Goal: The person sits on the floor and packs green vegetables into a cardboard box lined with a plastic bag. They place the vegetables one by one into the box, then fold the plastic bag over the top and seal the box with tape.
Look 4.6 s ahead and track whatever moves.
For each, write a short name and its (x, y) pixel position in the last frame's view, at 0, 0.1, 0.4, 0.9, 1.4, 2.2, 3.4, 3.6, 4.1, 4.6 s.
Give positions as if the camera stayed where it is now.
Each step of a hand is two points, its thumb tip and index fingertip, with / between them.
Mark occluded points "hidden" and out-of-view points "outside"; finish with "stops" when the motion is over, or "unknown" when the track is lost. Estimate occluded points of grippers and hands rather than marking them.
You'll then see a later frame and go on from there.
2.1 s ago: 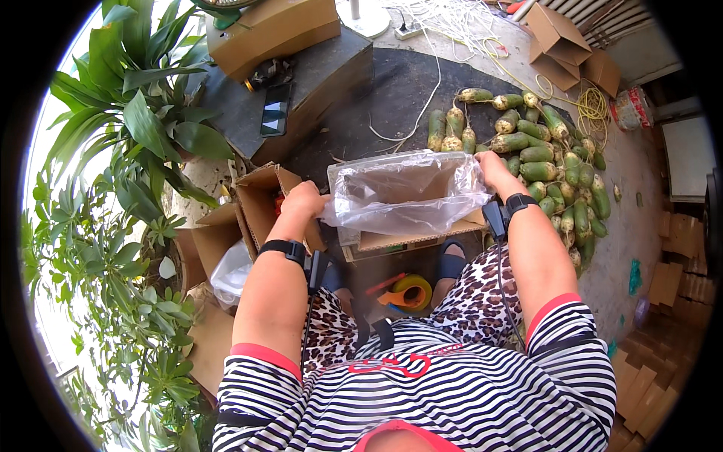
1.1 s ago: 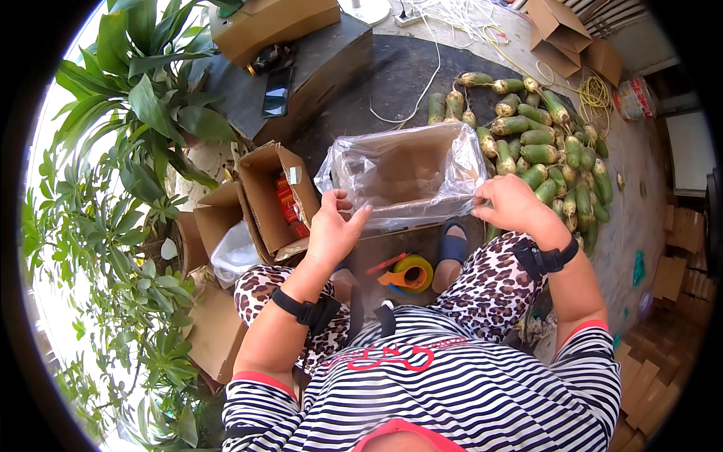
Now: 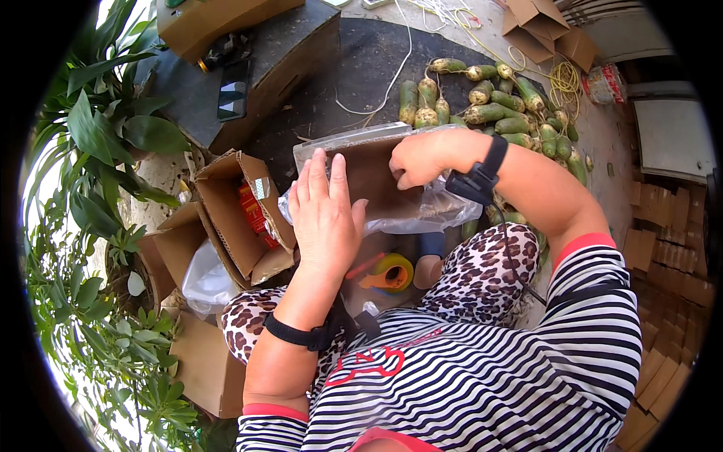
clear plastic liner bag: (390, 194) (387, 185) (391, 184) (370, 189) (369, 186) (380, 187) (375, 200) (377, 200) (380, 203) (384, 202)
open cardboard packing box: (384, 190) (386, 185) (389, 184) (364, 189) (370, 186) (365, 189) (363, 204) (365, 206) (370, 206) (374, 206)
green radish: (426, 119) (426, 119) (426, 119) (426, 119) (426, 119) (426, 119) (426, 119) (426, 119) (423, 140) (474, 121)
left hand: (362, 208)/(345, 160) (388, 224)/(379, 182) (392, 249)/(400, 211) (389, 252)/(390, 216) (404, 247)/(397, 215) (311, 183)/(287, 146) (302, 185)/(287, 155) (305, 185)/(291, 155) (306, 185)/(293, 157) (308, 181)/(298, 153)
right hand: (403, 186)/(404, 176) (428, 153)/(432, 144) (455, 139)/(463, 139) (398, 183)/(388, 180) (394, 193)/(397, 186) (467, 242)/(463, 240) (478, 160)/(486, 153) (444, 125)/(436, 119) (425, 130)/(411, 126) (480, 123)/(471, 125)

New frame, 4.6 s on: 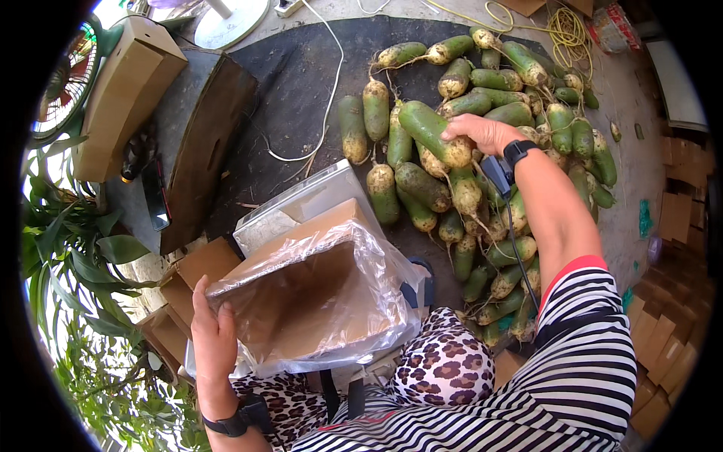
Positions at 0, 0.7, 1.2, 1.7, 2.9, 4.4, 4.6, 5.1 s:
clear plastic liner bag: (316, 296) (330, 293) (327, 287) (327, 288) (319, 293) (332, 283) stops
open cardboard packing box: (311, 296) (315, 281) (309, 281) (316, 294) (314, 293) (321, 281) (319, 282) (320, 287)
green radish: (435, 133) (269, 335) (297, 298) (314, 275) stops
green radish: (464, 186) (464, 186) (464, 186) (464, 186) (457, 171) (306, 260) (309, 254) (309, 245)
left hand: (222, 307)/(206, 278) (231, 273)/(226, 257) (235, 272)/(232, 266) (229, 290)/(224, 275) (213, 294)/(215, 278) (244, 274)/(243, 268) (243, 276)/(243, 271) (242, 279)/(240, 276)
right hand: (444, 135)/(437, 136) (322, 349)/(267, 302) (332, 275)/(326, 250) (334, 304)/(329, 287) (458, 180)/(476, 165) (332, 268)/(309, 238) (345, 253)/(331, 240) (348, 255)/(336, 236)

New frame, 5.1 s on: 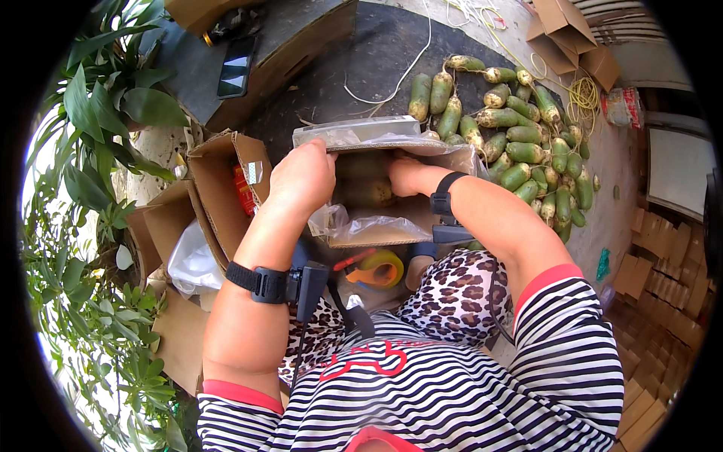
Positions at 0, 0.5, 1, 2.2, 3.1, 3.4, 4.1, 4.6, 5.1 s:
clear plastic liner bag: (384, 203) (383, 197) (381, 183) stops
green radish: (458, 173) (458, 173) (458, 173) (431, 169) (519, 208) (392, 192) (368, 188) stops
left hand: (331, 154)/(319, 157) (329, 153)/(314, 133) (311, 152)/(292, 108) (382, 260)/(395, 217) (391, 264)/(396, 257) (390, 272)/(392, 252) (406, 274)/(398, 268) (398, 258)/(398, 236) (392, 255)/(394, 239)
right hand: (400, 184)/(388, 169) (390, 192)/(376, 175) (502, 211)/(500, 203) (429, 184)/(445, 183) (537, 235)/(517, 201) (415, 206)/(417, 189) (420, 179)/(407, 155) (468, 185)/(471, 180) (451, 178)/(460, 165)

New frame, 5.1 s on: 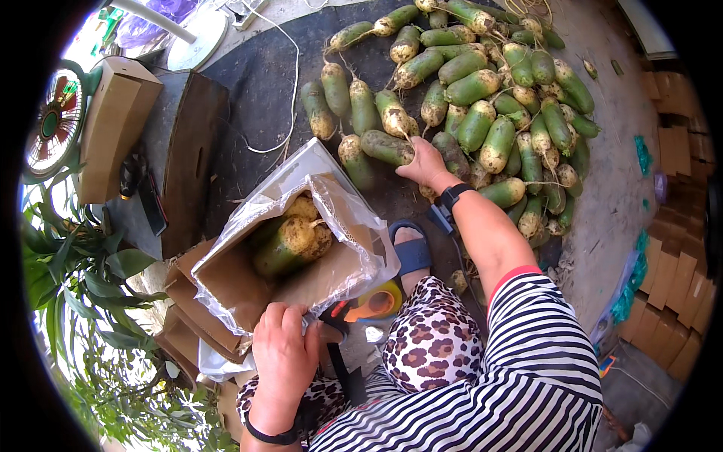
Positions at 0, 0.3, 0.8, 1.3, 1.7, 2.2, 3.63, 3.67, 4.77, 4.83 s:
green radish: (291, 246) (291, 246) (291, 246) (291, 246) (307, 241) (311, 237) (291, 267) stops
dirt-speckled green radish: (386, 147) (413, 155) (271, 252) (271, 238) stops
left hand: (313, 327)/(304, 314) (313, 328)/(305, 312) (341, 327)/(318, 302) (349, 324)/(331, 294) (357, 329)/(338, 296) (356, 329)/(336, 295) (353, 331)/(332, 298) (350, 331)/(329, 302) (198, 314)/(199, 298) (199, 314)/(199, 299)
right hand: (403, 168)/(408, 147) (444, 167)/(420, 161) (309, 269)/(299, 211) (324, 243)/(324, 215) (337, 241)/(331, 197) (342, 214)/(342, 203) (349, 237)/(354, 225) (346, 239)/(352, 226) (445, 147)/(429, 156) (444, 144)/(430, 154)

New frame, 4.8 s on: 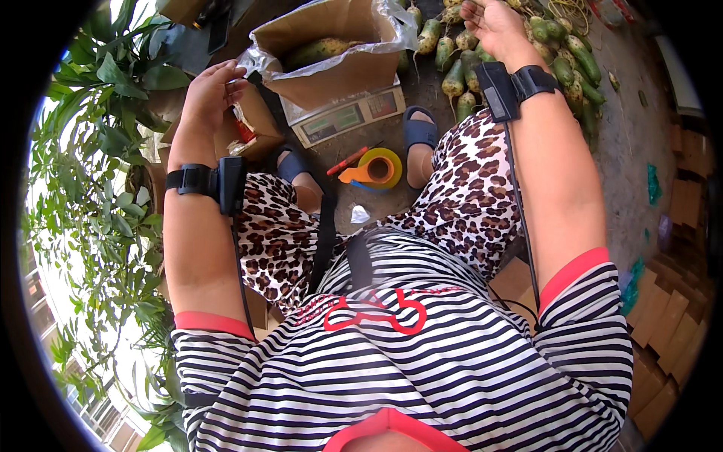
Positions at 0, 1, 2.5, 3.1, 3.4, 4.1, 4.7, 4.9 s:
green radish with long root: hidden (432, 10) (396, 33) outside outside (369, 49) (376, 41) (376, 41)
left hand: (231, 63)/(237, 62) (310, 43)/(296, 57) (395, 74)/(396, 63) (385, 93)/(391, 72) (392, 104)/(394, 87) (400, 109)/(405, 82) (423, 191)/(426, 174) (401, 213)/(404, 207)
right hand: outside (472, 125)/(469, 123) (400, 41)/(407, 42) outside outside (397, 48)/(397, 49) (372, 18)/(373, 10) outside

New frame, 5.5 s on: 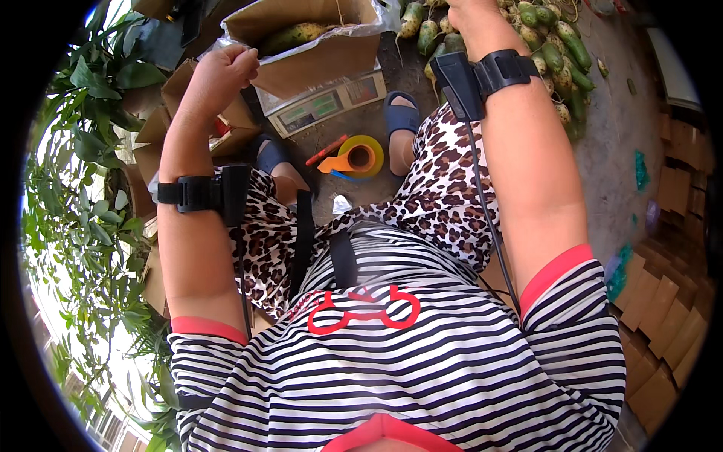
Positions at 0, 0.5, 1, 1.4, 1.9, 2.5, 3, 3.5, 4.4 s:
green radish with long root: (346, 35) (346, 35) (346, 35) (346, 35) (346, 35) (346, 35) (346, 35) (346, 35) (303, 46)
left hand: (258, 53)/(255, 70) (285, 54)/(280, 55) (269, 41)/(271, 36) (278, 62)/(280, 57) (350, 122)/(352, 115) (343, 93)/(352, 84) (354, 38)/(359, 36) (327, 41)/(328, 30) (245, 42)/(244, 50)
right hand: outside outside outside (566, 7)/(554, 3) (533, 102)/(524, 96) (442, 198)/(439, 202) (429, 213)/(427, 217) (436, 200)/(433, 203) (461, 165)/(458, 165)

